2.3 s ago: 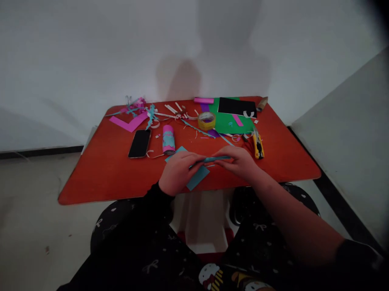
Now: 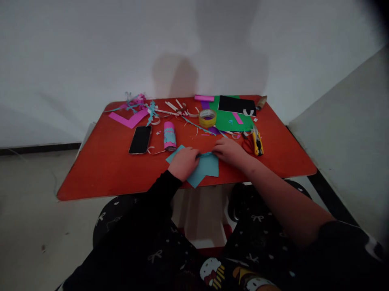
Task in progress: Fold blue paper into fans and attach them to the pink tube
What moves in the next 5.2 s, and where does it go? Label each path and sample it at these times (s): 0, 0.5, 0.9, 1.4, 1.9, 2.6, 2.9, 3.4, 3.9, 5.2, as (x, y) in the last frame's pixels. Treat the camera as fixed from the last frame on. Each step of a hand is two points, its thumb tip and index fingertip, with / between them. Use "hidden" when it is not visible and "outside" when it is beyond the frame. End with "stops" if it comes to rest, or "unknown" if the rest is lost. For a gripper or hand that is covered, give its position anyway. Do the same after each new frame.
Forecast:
left hand: (198, 158)/(199, 156) (199, 157)/(199, 158) (198, 161)/(199, 162) (201, 169)/(203, 161) (203, 170)/(202, 164) (199, 174)/(200, 163) (198, 173)/(198, 164) (197, 164)/(196, 160) (200, 157)/(200, 155) (205, 161)/(195, 163)
right hand: (213, 152)/(211, 154) (212, 152)/(213, 154) (214, 154)/(210, 156) (220, 163)/(211, 155) (224, 163)/(217, 154) (227, 160)/(223, 152) (229, 159)/(223, 152) (230, 152)/(226, 140) (220, 155)/(214, 148) (206, 160)/(216, 160)

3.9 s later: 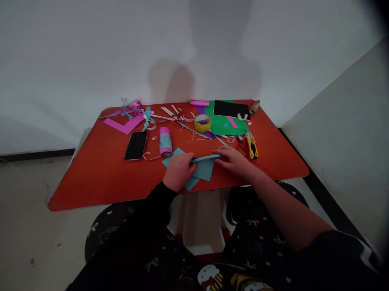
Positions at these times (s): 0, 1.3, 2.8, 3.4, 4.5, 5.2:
pleated blue paper: (205, 163) (202, 164) (208, 163) (212, 161) (216, 146) (216, 159)
left hand: (196, 162)/(197, 160) (201, 166)/(191, 168) (198, 160)/(203, 158) (209, 167)/(209, 168) (199, 146)/(198, 141) (213, 169)/(214, 162)
right hand: (216, 160)/(210, 153) (202, 166)/(211, 165) (218, 168)/(213, 168) (216, 168)/(214, 167) (224, 148)/(224, 149) (222, 159)/(221, 153)

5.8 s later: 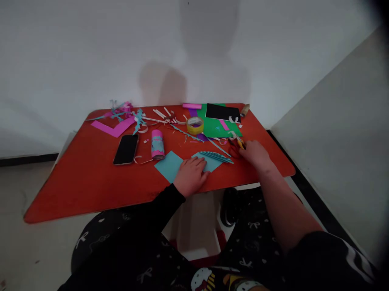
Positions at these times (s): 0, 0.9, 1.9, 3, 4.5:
yellow utility knife: (241, 145) (210, 155) (212, 155) (233, 164) (217, 146)
right hand: (241, 149)/(243, 148) (214, 159)/(216, 158) (220, 159)/(218, 157) (243, 170)/(238, 167) (215, 156)/(216, 153)

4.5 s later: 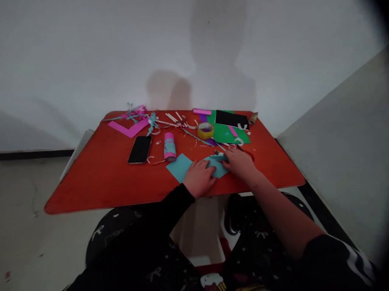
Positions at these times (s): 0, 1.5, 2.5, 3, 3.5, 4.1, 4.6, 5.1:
pleated blue paper: (217, 164) (216, 174) (213, 172) (212, 174) (209, 173) stops
yellow utility knife: (226, 151) hidden hidden (227, 155) (212, 166) (210, 166) (210, 166) (213, 168)
left hand: (217, 179)/(214, 171) (214, 161)/(210, 170) (204, 154)/(202, 162) (202, 176)/(200, 167) (209, 190)/(207, 175) (211, 190)/(207, 175) (209, 187)/(206, 176) (209, 187)/(207, 175)
right hand: (224, 160)/(225, 158) (214, 162)/(217, 165) (215, 162)/(211, 161) (234, 160)/(236, 160) (219, 171)/(213, 164) (219, 172)/(211, 163) (220, 174)/(212, 163) (225, 176)/(214, 165)

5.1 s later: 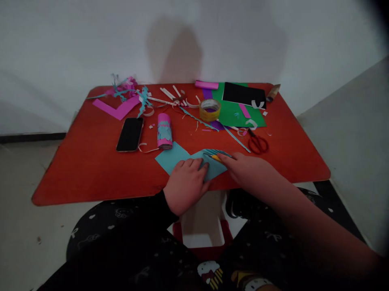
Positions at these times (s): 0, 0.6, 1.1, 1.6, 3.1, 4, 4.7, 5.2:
pleated blue paper: (213, 162) (219, 160) (213, 161) (209, 159) (212, 146) (217, 143) (212, 147) (210, 151)
yellow utility knife: (216, 158) (240, 146) (236, 145) stops
left hand: (210, 181)/(208, 167) (210, 178)/(207, 168) (209, 174)/(209, 164) (200, 149)/(196, 152) (220, 163)/(219, 158) (214, 156)/(213, 156) stops
right hand: (230, 168)/(218, 155) (242, 154)/(232, 141) (216, 153)/(217, 150) (207, 145)/(208, 146) (210, 156)/(207, 152) (209, 148)/(212, 147) (210, 151)/(214, 154) (210, 152)/(213, 158)

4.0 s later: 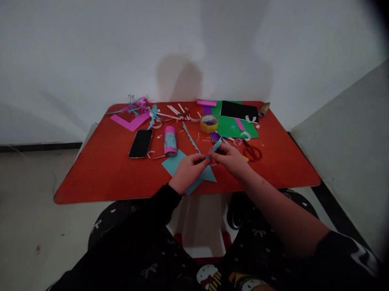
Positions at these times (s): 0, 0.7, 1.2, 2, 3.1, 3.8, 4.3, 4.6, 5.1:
pleated blue paper: (215, 150) (211, 154) (209, 156) (205, 170) (209, 166) (206, 175) (205, 167) (208, 172) (209, 166)
left hand: (212, 161)/(212, 161) (213, 159)/(214, 164) (212, 159)/(213, 162) (208, 162)/(210, 166) (211, 159)/(213, 166) (207, 159)/(215, 168) (209, 173)/(210, 148) (210, 177)/(220, 154) (212, 175)/(211, 158)
right hand: (208, 154)/(211, 154) (209, 157)/(213, 160) (209, 157)/(211, 162) (210, 165)/(199, 163) (212, 162)/(203, 159) (211, 170)/(202, 165) (211, 172)/(210, 164) (210, 177)/(210, 171) (215, 169)/(219, 170)

